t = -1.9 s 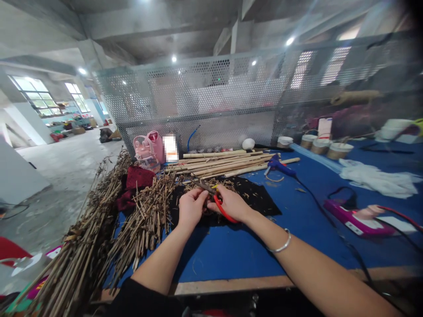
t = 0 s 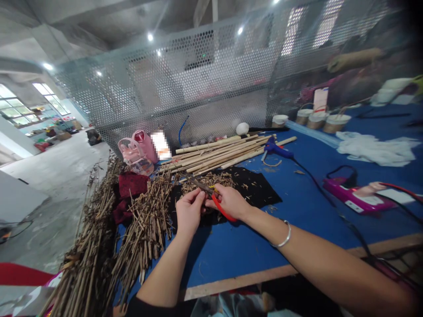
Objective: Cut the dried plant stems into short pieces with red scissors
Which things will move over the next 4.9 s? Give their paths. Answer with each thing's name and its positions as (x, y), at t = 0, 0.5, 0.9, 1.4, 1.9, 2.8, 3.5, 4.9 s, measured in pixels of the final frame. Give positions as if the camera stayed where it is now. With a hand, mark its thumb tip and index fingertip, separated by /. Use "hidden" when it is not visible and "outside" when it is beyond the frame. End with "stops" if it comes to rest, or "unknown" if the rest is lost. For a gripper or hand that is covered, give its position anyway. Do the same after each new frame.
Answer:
dried plant stem: (204, 197) (203, 196) (202, 195) (200, 195) (203, 193) (203, 194) (198, 191) (200, 190)
left hand: (205, 192)/(205, 189) (204, 192)/(203, 193) (202, 191)/(200, 188) (202, 191)/(205, 192) (205, 192)/(208, 194) (203, 193)/(202, 193) (199, 190)/(197, 185) (200, 189)/(203, 193)

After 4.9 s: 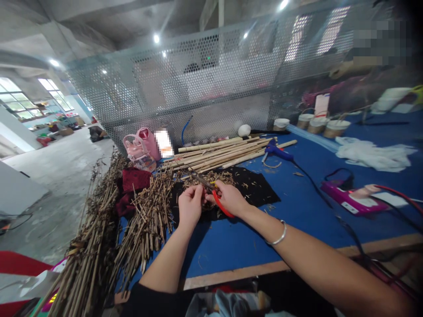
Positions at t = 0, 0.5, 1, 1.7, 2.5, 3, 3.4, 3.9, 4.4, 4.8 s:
red and yellow scissors: (215, 192) (214, 192) (214, 194) (214, 195) (239, 166) (239, 168) (239, 169) (238, 170) (236, 170) (219, 185)
left hand: (202, 185)/(204, 189) (200, 185)/(203, 188) (201, 186)/(205, 191) (200, 185)/(203, 190) (212, 195)/(209, 188) (184, 190)/(182, 190) (164, 204)/(161, 194) (149, 179)/(151, 176) (173, 183)/(170, 179) (215, 209)/(217, 198)
right hand: (207, 196)/(214, 193) (207, 198)/(214, 193) (206, 201)/(214, 195) (206, 203)/(212, 197) (235, 166)/(234, 175) unknown

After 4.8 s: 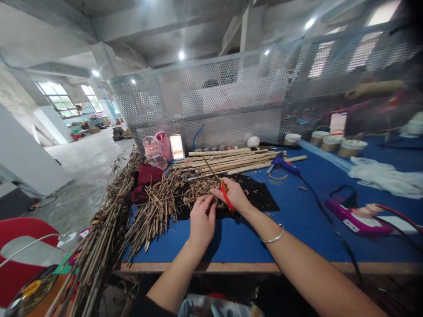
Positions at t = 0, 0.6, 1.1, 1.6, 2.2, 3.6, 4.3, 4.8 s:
red and yellow scissors: (221, 186) (235, 175) (242, 179) (250, 169) (232, 178) (229, 188) (224, 187) (224, 187)
dried plant stem: hidden hidden hidden hidden hidden (200, 185) (218, 210) (221, 213)
left hand: (215, 206)/(218, 197) (196, 179)/(194, 167) (185, 177)/(186, 174) (235, 225)/(236, 225) (191, 203)/(190, 202) (199, 189)/(201, 183) (222, 203)/(219, 205) (227, 207)/(222, 209)
right hand: (213, 192)/(219, 191) (223, 185)/(227, 184) (236, 188)/(238, 199) (238, 174)/(243, 179) (222, 186)/(231, 187) (222, 194)/(231, 193) (216, 192)/(226, 192) (216, 191)/(224, 191)

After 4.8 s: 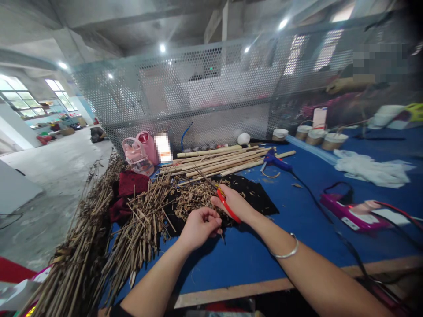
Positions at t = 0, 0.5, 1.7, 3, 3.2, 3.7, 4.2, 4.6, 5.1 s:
red and yellow scissors: (219, 193) (218, 193) (216, 194) (215, 198) stops
dried plant stem: (219, 225) (223, 227) (217, 221) (213, 217) (213, 216) (210, 213) (207, 209) (206, 207) (203, 206)
left hand: (225, 218)/(220, 220) (228, 218)/(221, 220) (220, 215)/(219, 215) (215, 210)/(213, 212) (214, 209)/(211, 211) (212, 206)/(210, 209) (209, 204)/(208, 204) (206, 203)/(207, 201) (203, 201)/(204, 199)
right hand: (211, 199)/(220, 198) (209, 198)/(220, 201) (211, 203)/(218, 199) (210, 207)/(218, 203) (210, 205)/(221, 204) (209, 206)/(221, 204) (209, 207)/(220, 204) (208, 211)/(217, 202) (209, 212)/(217, 203)

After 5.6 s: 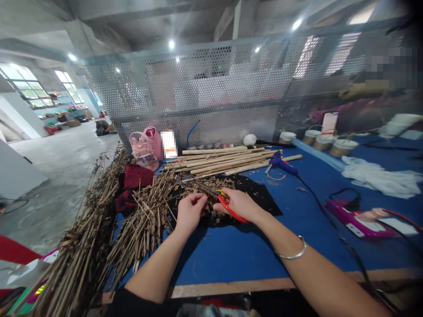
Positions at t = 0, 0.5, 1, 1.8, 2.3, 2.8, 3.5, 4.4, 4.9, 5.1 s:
red and yellow scissors: (220, 197) (220, 197) (219, 199) (219, 199) (219, 199) (220, 198) (219, 199) (218, 201) (220, 184) (203, 183)
dried plant stem: (208, 203) (211, 204) (209, 202) (208, 201) (206, 199) (207, 199) (204, 197) (200, 197) hidden hidden
left hand: (208, 196)/(208, 199) (213, 199)/(211, 201) (212, 198)/(211, 198) (210, 198)/(209, 196) (209, 197)/(208, 194) (209, 197)/(209, 198) (206, 195)/(207, 199) (201, 196)/(204, 202) (219, 211)/(211, 223) (219, 214)/(212, 224)
right hand: (214, 206)/(223, 202) (213, 204)/(225, 203) (212, 206)/(221, 202) (212, 206)/(223, 204) (213, 207)/(224, 204) (214, 205)/(223, 203) (213, 207)/(224, 205) (213, 212)/(223, 207) (213, 192)/(220, 192) (201, 191)/(205, 188)

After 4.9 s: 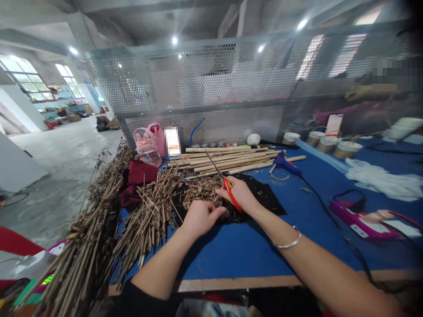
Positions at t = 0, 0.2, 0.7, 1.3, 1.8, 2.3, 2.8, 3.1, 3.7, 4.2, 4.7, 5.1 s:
red and yellow scissors: (225, 182) (207, 180) (245, 177) (267, 178) (259, 197) (248, 193) (250, 199) (243, 199) (244, 201) (250, 201) (242, 203) (244, 206)
dried plant stem: hidden hidden hidden hidden (205, 188) (221, 215) (220, 218) (217, 219) (217, 224) (215, 223) (219, 234) (216, 235)
left hand: (224, 208)/(215, 220) (224, 211)/(217, 221) (212, 199)/(214, 197) (171, 182)/(173, 179) (204, 182)/(208, 180) (216, 193)/(218, 198) (221, 200)/(221, 210) (220, 202)/(218, 212) (220, 205)/(218, 215) (216, 199)/(214, 207) (222, 206)/(219, 215) (220, 207)/(217, 217)
right hand: (217, 190)/(224, 190) (205, 188)/(210, 186) (233, 186)/(239, 183) (251, 191)/(255, 185) (239, 204)/(247, 204) (244, 185)/(243, 203) (245, 187)/(248, 213) (235, 190)/(247, 210) (237, 191)/(245, 213) (243, 188)/(251, 212) (233, 190)/(245, 214) (234, 197)/(252, 215)

